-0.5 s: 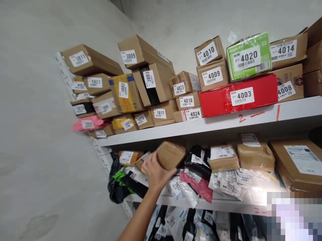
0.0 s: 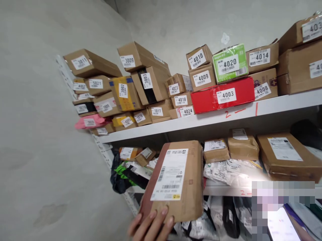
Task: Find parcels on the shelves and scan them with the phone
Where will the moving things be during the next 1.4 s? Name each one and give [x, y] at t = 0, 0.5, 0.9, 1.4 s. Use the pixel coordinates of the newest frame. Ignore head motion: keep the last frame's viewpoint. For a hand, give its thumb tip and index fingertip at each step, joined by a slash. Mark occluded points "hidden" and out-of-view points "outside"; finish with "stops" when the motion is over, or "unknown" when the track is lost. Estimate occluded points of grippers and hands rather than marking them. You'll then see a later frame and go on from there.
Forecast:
smartphone: hidden outside [313, 206] outside
cardboard box with dark red tape: [175, 181] [254, 188] [244, 179] [248, 179]
left hand: [167, 212]/[171, 220] [221, 185]/[226, 182] [230, 196]/[225, 175] [255, 198]/[272, 189]

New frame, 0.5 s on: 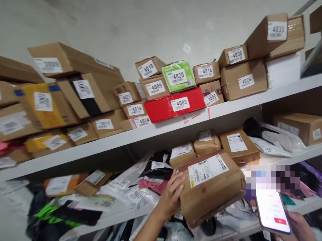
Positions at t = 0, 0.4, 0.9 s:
smartphone: [270, 206] [253, 186] [270, 193]
cardboard box with dark red tape: [211, 186] [207, 180] [207, 179]
left hand: [184, 192]/[183, 189] [195, 200]/[185, 181] [214, 195]/[224, 182]
right hand: [284, 210]/[267, 207] [257, 190]/[244, 185] [270, 190]/[255, 192]

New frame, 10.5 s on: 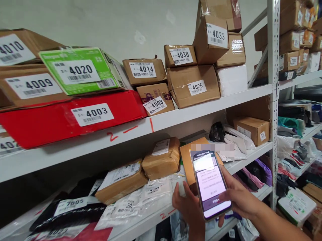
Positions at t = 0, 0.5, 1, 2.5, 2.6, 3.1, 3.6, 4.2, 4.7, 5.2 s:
smartphone: [210, 183] [233, 182] [243, 185] [244, 202] [244, 201] [241, 197] stops
cardboard box with purple print: [194, 161] [200, 161] [199, 179] [204, 181] stops
left hand: [193, 187]/[187, 180] [204, 180]/[206, 171] [206, 203]/[211, 208] [207, 206]/[217, 203] [207, 206]/[218, 203] [208, 206]/[216, 205] [210, 203]/[216, 204] stops
right hand: [216, 201]/[206, 166] [238, 184]/[228, 169] [249, 192]/[238, 172] [250, 229]/[245, 180] [252, 228]/[247, 181] [249, 227]/[243, 180] [249, 226]/[243, 177] [248, 226]/[245, 179] [247, 226]/[245, 180] [247, 223]/[244, 177]

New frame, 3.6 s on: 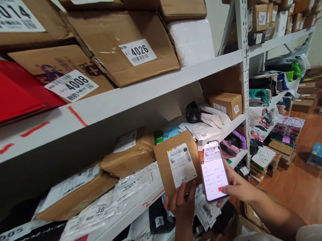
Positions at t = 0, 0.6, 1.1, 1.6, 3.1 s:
smartphone: [213, 171] [214, 171] [213, 171] [213, 170] [286, 153]
cardboard box with purple print: [179, 164] [179, 164] [179, 165] [179, 164] [205, 130]
left hand: [188, 182]/[194, 182] [188, 183]/[194, 184] [188, 184]/[195, 183] [190, 182]/[194, 183] [203, 162]/[188, 189]
right hand: [218, 194]/[217, 152] [218, 194]/[219, 153] [217, 194]/[219, 154] [217, 192]/[217, 152] [304, 166]/[281, 140]

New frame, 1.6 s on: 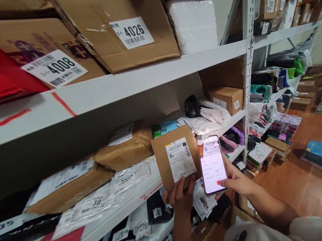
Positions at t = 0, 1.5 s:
smartphone: [213, 165] [285, 149]
cardboard box with purple print: [177, 159] [207, 124]
left hand: [188, 176]/[193, 177] [203, 157]/[190, 185]
right hand: [217, 187]/[217, 147] [304, 163]/[280, 136]

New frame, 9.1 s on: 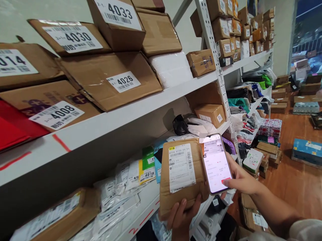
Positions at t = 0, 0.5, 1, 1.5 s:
smartphone: [216, 163] [232, 157] [251, 150] [271, 138]
rounded tape-wrapped brown parcel: [183, 174] [196, 168] [213, 161] [229, 151]
left hand: [192, 194]/[199, 196] [203, 188]/[213, 191] [219, 180]/[231, 182] [237, 168]/[247, 170]
right hand: [221, 186]/[217, 146] [238, 176]/[230, 141] [260, 168]/[249, 138] [285, 154]/[268, 126]

